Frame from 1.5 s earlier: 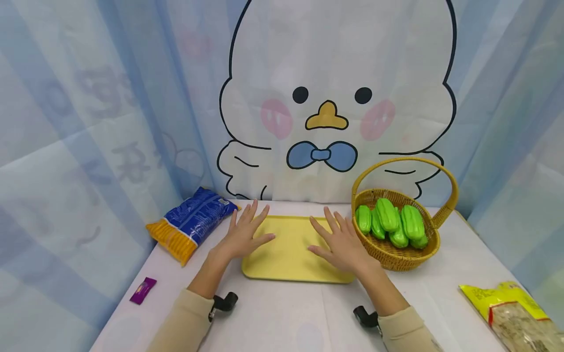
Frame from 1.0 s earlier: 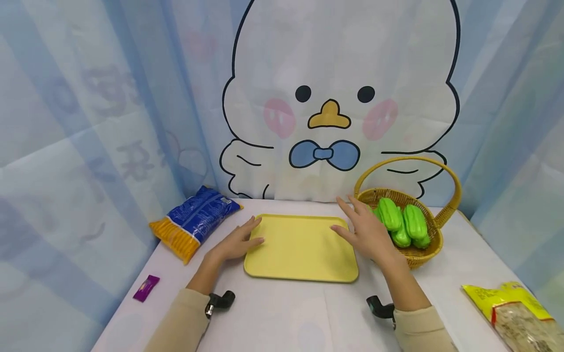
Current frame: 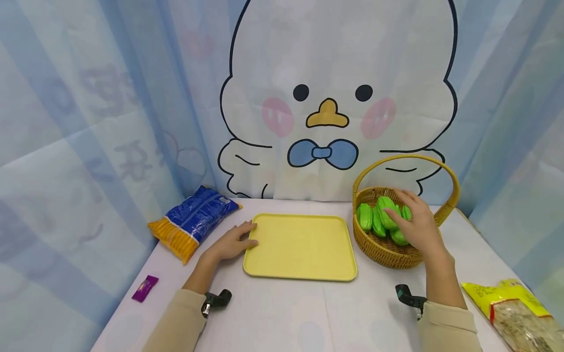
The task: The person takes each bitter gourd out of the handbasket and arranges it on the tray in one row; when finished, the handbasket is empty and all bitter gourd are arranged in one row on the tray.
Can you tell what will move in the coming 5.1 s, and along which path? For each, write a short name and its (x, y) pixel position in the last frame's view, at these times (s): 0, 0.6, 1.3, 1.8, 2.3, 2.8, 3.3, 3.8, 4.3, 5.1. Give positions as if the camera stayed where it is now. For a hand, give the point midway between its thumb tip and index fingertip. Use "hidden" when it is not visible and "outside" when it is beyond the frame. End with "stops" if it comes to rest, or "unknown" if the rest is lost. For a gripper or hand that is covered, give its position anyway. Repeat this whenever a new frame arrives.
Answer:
green bitter gourd: (409, 214) (409, 214) (412, 215) (419, 209) (407, 204) (379, 201) (355, 209) (329, 220) (306, 227) (277, 237)
right hand: (390, 199) (401, 205) (405, 213) (410, 207) (399, 198) (372, 199) (348, 205) (324, 217) (303, 223) (272, 231)

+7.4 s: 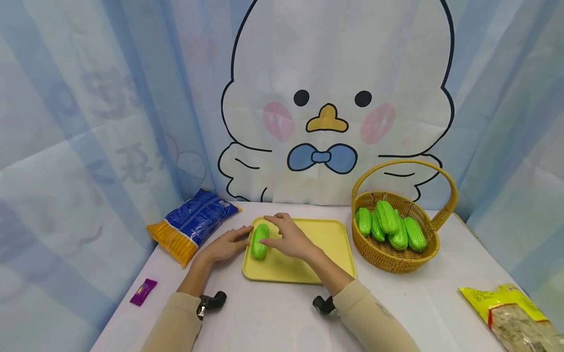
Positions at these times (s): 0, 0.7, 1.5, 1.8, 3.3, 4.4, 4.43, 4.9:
right hand: (265, 227) (293, 220) (344, 200) (360, 196) (380, 210) stops

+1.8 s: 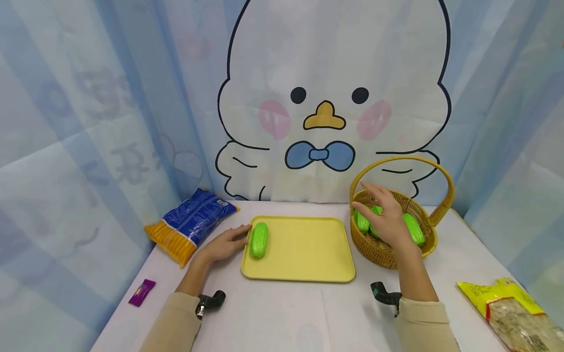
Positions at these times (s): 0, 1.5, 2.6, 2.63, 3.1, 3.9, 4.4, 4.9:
green bitter gourd: hidden (384, 213) (385, 210) (385, 209) (384, 206) (378, 199) (362, 195) (333, 200)
right hand: (358, 193) (378, 207) (379, 210) (379, 209) (379, 205) (375, 197) (365, 197) (334, 202)

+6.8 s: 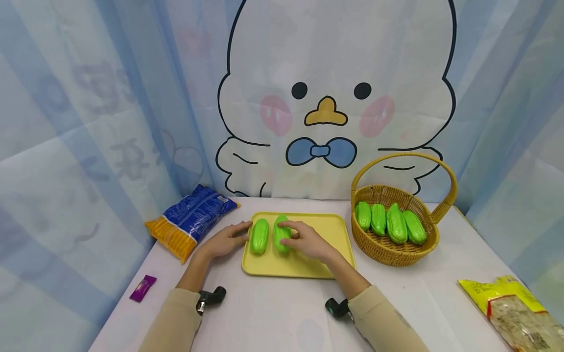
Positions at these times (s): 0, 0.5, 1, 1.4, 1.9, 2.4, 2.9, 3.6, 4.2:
right hand: (280, 231) (276, 235) (275, 234) (275, 234) (273, 236) (278, 228) (296, 216) (329, 201) (363, 193)

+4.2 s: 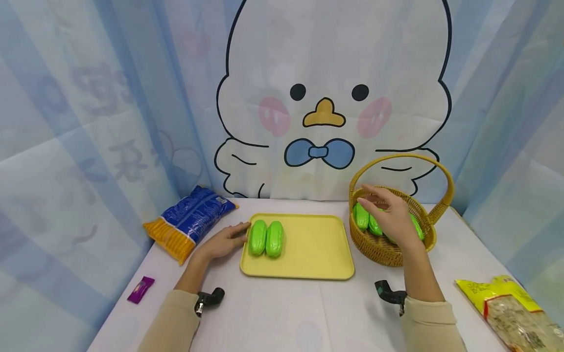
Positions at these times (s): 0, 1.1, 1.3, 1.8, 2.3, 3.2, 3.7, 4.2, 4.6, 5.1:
green bitter gourd with pointed tip: (394, 225) (394, 225) (393, 226) (392, 225) (390, 229) (390, 229) (392, 223) (393, 212) (385, 204) (376, 202)
right hand: (361, 193) (386, 205) (386, 210) (385, 216) (384, 220) (382, 223) (385, 217) (386, 205) (379, 203) (371, 204)

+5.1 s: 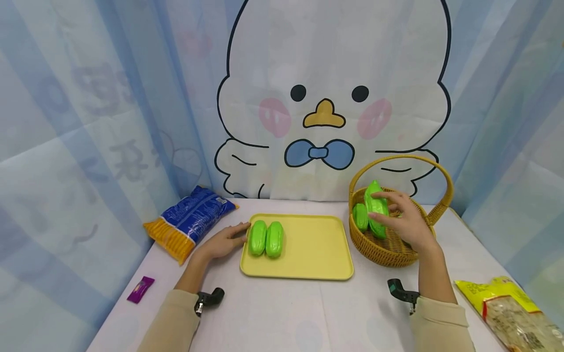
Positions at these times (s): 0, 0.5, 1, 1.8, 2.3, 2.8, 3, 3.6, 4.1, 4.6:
green bitter gourd with pointed tip: (375, 202) (358, 208) (332, 211) (308, 224) (299, 234) (294, 239) stops
right hand: (371, 204) (355, 211) (330, 210) (304, 225) (296, 234) (291, 239) stops

